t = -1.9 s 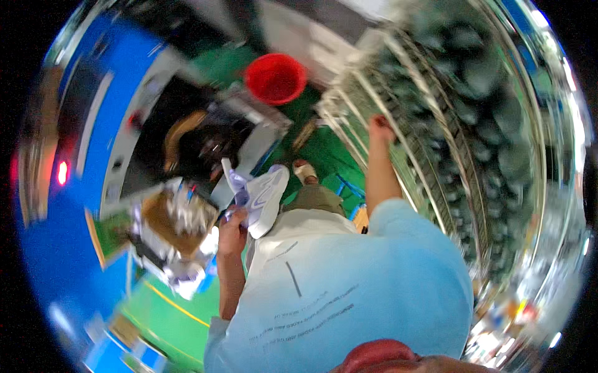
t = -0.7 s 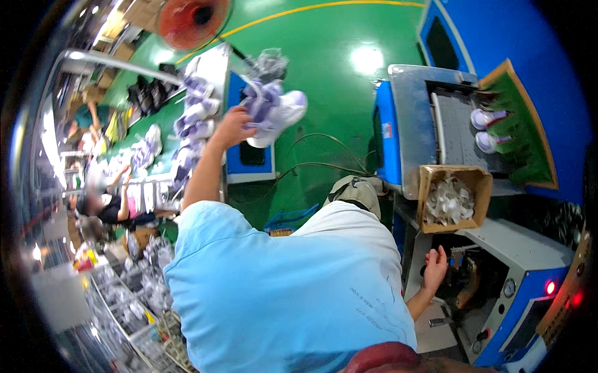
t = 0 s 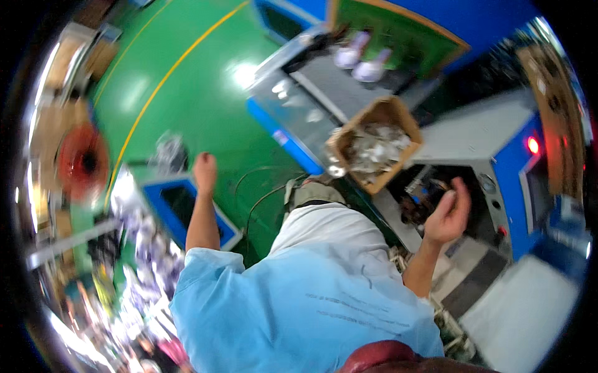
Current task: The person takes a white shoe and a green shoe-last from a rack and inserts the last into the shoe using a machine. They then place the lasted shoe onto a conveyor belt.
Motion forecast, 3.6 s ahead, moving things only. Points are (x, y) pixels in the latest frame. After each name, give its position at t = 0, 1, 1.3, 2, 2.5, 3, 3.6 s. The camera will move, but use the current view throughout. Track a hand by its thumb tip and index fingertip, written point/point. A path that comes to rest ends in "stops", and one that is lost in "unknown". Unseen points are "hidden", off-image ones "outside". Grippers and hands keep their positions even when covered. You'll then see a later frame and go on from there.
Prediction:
white and lavender sneaker: (372, 68) (393, 76) (434, 176) (420, 264) (402, 261) (423, 258) (435, 225)
dark green shoe last: hidden hidden hidden hidden (392, 241) (428, 235) (460, 202)
small white paper strip: hidden hidden hidden hidden hidden (405, 238) (403, 213)
left hand: (212, 156)/(210, 155) (380, 76)/(384, 78) (397, 180)/(416, 170) (415, 222)/(411, 224) (407, 234)/(399, 231) (404, 247)/(404, 243) (407, 215)/(402, 217)
right hand: (450, 195)/(456, 185) (483, 183)/(504, 182) (418, 193)/(473, 188) (439, 270)/(443, 245) (409, 267)/(427, 241) (434, 258)/(446, 250) (434, 213)/(461, 213)

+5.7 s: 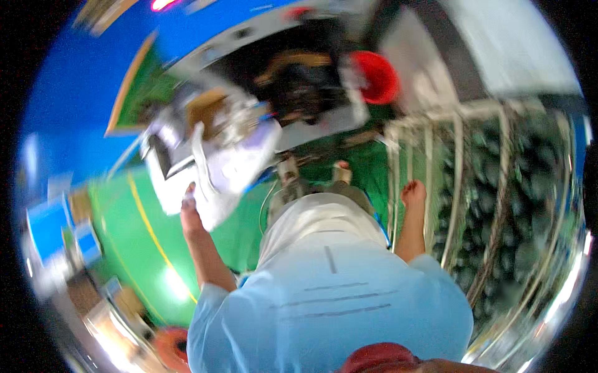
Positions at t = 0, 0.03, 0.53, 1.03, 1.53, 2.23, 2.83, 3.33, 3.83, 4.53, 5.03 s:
white and lavender sneaker: (229, 168) (215, 169) (186, 181) (184, 187) stops
white and lavender sneaker: (166, 126) (166, 126) (166, 126) (166, 123) (171, 133) (330, 163) (317, 151) (310, 101) (301, 94) (317, 191) (294, 166)
dark green shoe last: hidden hidden hidden hidden hidden hidden (295, 155) hidden hidden (311, 113) (357, 159)
small white paper strip: hidden hidden hidden hidden hidden hidden (286, 138) (302, 123) (237, 135) hidden hidden
left hand: (196, 194)/(203, 180) (185, 200)/(191, 187) (192, 172)/(193, 183) (177, 120)/(174, 128) (175, 144)/(188, 127) (299, 164)/(295, 171) (289, 140)/(291, 135) (302, 123)/(306, 122) (244, 134)/(253, 138) (309, 151)/(327, 166) (269, 142)/(284, 152)
right hand: (417, 178)/(415, 181) (411, 172)/(408, 175) (202, 44)/(205, 22) (207, 66)/(206, 35) (188, 134)/(188, 85) (338, 129)/(313, 139) (329, 149)/(328, 110) (307, 100)/(316, 60) (300, 95)/(302, 61) (326, 173)/(343, 141) (368, 179)/(372, 165)

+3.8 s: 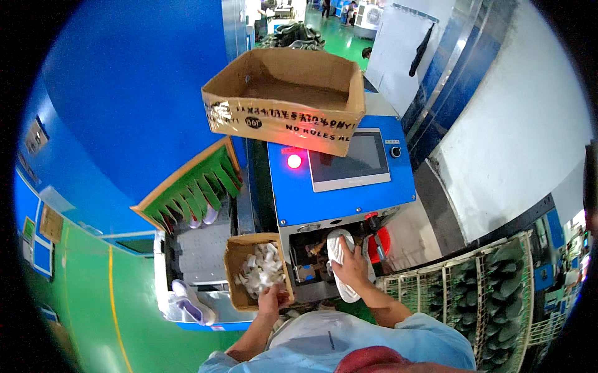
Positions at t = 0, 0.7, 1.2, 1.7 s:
white and lavender sneaker: (345, 265) (350, 333) (320, 315) (369, 328)
dark green shoe last: hidden (344, 278) (367, 311) hidden
left hand: (278, 283)/(282, 287) (337, 305)/(346, 316) (298, 294)/(305, 302) (343, 322)/(343, 320)
right hand: (335, 262)/(343, 237) (352, 321)/(364, 298) (377, 324)/(377, 314) (430, 349)/(430, 340)

